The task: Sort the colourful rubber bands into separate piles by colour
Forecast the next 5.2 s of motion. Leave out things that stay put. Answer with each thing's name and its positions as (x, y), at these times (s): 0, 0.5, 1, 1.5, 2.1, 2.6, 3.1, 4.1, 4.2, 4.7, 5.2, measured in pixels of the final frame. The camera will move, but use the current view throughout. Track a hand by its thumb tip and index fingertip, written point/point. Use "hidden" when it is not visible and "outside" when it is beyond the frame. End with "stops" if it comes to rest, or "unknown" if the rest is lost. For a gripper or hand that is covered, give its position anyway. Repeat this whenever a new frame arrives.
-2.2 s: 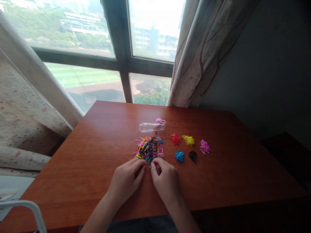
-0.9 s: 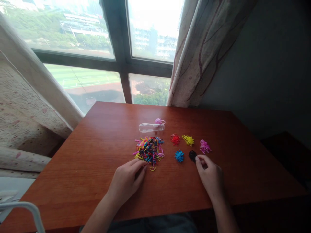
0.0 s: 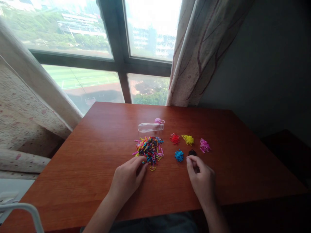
blue rubber band: (145, 162) (144, 162) (154, 160) (179, 153) hidden hidden hidden hidden hidden hidden hidden
yellow rubber band: (153, 169) (153, 169) (153, 169) (153, 169) (153, 169) (153, 169) (153, 168) (155, 170) (164, 164) (197, 138) (194, 139)
left hand: (146, 165)/(146, 163) (144, 164)/(146, 162) (151, 162)/(152, 161) (178, 155)/(178, 156) (151, 156)/(153, 156) (145, 168)/(148, 167) stops
right hand: (189, 160)/(187, 161) (162, 170)/(158, 172) (161, 172)/(157, 175) (163, 173)/(159, 175) (161, 171)/(157, 173) (158, 170)/(154, 169) (159, 171)/(156, 173) (161, 170)/(158, 171) (169, 165)/(166, 166) (201, 139)/(199, 140) (198, 141)/(196, 142)

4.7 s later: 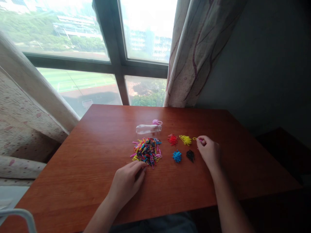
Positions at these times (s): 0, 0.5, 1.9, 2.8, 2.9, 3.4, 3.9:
pink rubber band: hidden hidden (159, 156) (159, 156) (158, 157) (158, 163) (157, 168)
right hand: (198, 139)/(197, 140) (195, 141)/(193, 142) (157, 168)/(154, 168) (163, 160)/(161, 159) (163, 160)/(161, 161) (162, 165)/(160, 168) (162, 167)/(159, 171)

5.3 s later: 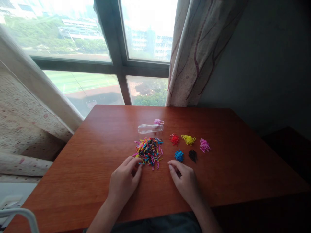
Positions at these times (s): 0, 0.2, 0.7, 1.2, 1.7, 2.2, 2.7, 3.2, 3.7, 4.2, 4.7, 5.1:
pink rubber band: (158, 166) (158, 166) (158, 166) (158, 166) (158, 166) (158, 166) (158, 166) (158, 166) (158, 166) (157, 166) (157, 167) (169, 165)
blue rubber band: (141, 164) (141, 164) (144, 164) (143, 162) (144, 163) (148, 165) (180, 153) hidden hidden hidden hidden hidden
left hand: (140, 165)/(142, 164) (139, 167)/(140, 168) (142, 166)/(142, 166) (140, 164)/(142, 161) (141, 165)/(141, 165) (144, 166)/(145, 168) (177, 155)/(177, 157) (173, 152)/(173, 153) (144, 167)/(146, 167) (142, 170)/(144, 169) stops
right hand: (172, 167)/(167, 166) (172, 167)/(167, 167) (171, 167)/(167, 166) (172, 167)/(167, 166) (171, 167)/(167, 167) (169, 172)/(164, 172) (169, 176)/(166, 182) (168, 175)/(164, 178) (167, 175)/(162, 175) (160, 170)/(160, 169) (163, 168)/(161, 170) (173, 167)/(171, 169)

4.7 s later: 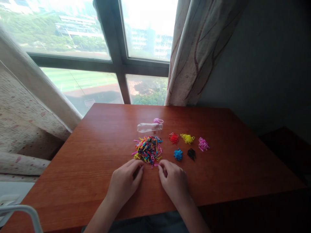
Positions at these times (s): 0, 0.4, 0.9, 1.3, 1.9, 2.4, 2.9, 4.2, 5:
pink rubber band: (156, 165) (169, 163) (206, 149) hidden hidden hidden hidden hidden hidden
black rubber band: hidden hidden hidden hidden hidden (151, 162) (146, 163) (190, 149) hidden
left hand: (142, 168)/(144, 167) (141, 168)/(144, 168) (142, 168)/(144, 168) (142, 169)/(144, 168) (144, 169)/(146, 169) (152, 165)/(150, 167) (143, 166)/(144, 167) (187, 148)/(188, 149) (153, 151)/(154, 152)
right hand: (162, 167)/(160, 169) (172, 165)/(170, 167) (209, 150)/(208, 151) (201, 155)/(201, 155) (165, 170)/(162, 173) (165, 171)/(161, 174) (165, 170)/(161, 173) (166, 172)/(163, 174) (165, 171)/(161, 173)

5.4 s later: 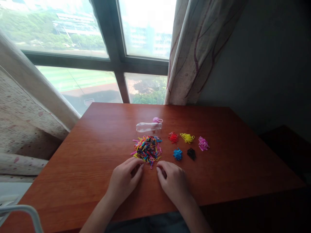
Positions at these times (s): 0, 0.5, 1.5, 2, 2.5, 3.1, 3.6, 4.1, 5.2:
pink rubber band: (151, 166) (152, 166) (197, 149) (205, 145) hidden hidden hidden hidden hidden
blue rubber band: hidden hidden (151, 163) (151, 163) (151, 163) (152, 163) (152, 162) (151, 161) (179, 153)
left hand: (141, 167)/(145, 165) (142, 167)/(145, 166) (142, 167)/(145, 167) (142, 166)/(145, 166) (143, 166)/(145, 164) (150, 166)/(149, 168) (151, 165)/(151, 162) (150, 165)/(150, 167) (180, 153)/(179, 154)
right hand: (161, 169)/(157, 170) (156, 168)/(153, 170) (201, 152)/(200, 152) (208, 144)/(208, 145) (181, 162)/(178, 162) (171, 167)/(168, 168) (171, 167)/(168, 168) (172, 167)/(168, 168) (173, 171)/(169, 176)

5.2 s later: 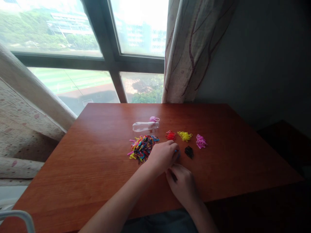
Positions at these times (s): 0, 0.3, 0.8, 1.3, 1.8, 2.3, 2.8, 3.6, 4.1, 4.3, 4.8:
blue rubber band: (176, 151) (174, 151) (171, 150) (170, 148) stops
pink rubber band: hidden hidden hidden hidden hidden (150, 158) (150, 160) (150, 162) (202, 143) stops
left hand: (178, 152)/(177, 153) (173, 151)/(172, 153) (170, 151)/(171, 151) (167, 150)/(166, 153) (152, 152)/(152, 153) (137, 167)/(139, 165) (137, 167)/(138, 167) (135, 166)/(138, 165) (135, 166)/(138, 166) (135, 166)/(138, 167) (133, 165)/(136, 164)
right hand: (170, 170)/(167, 175) (169, 170)/(165, 173) (170, 170)/(165, 171) (169, 170)/(164, 170) (169, 169)/(164, 170) (161, 165)/(157, 166) (156, 163)/(153, 165) (154, 163)/(152, 166) (204, 142)/(205, 143) stops

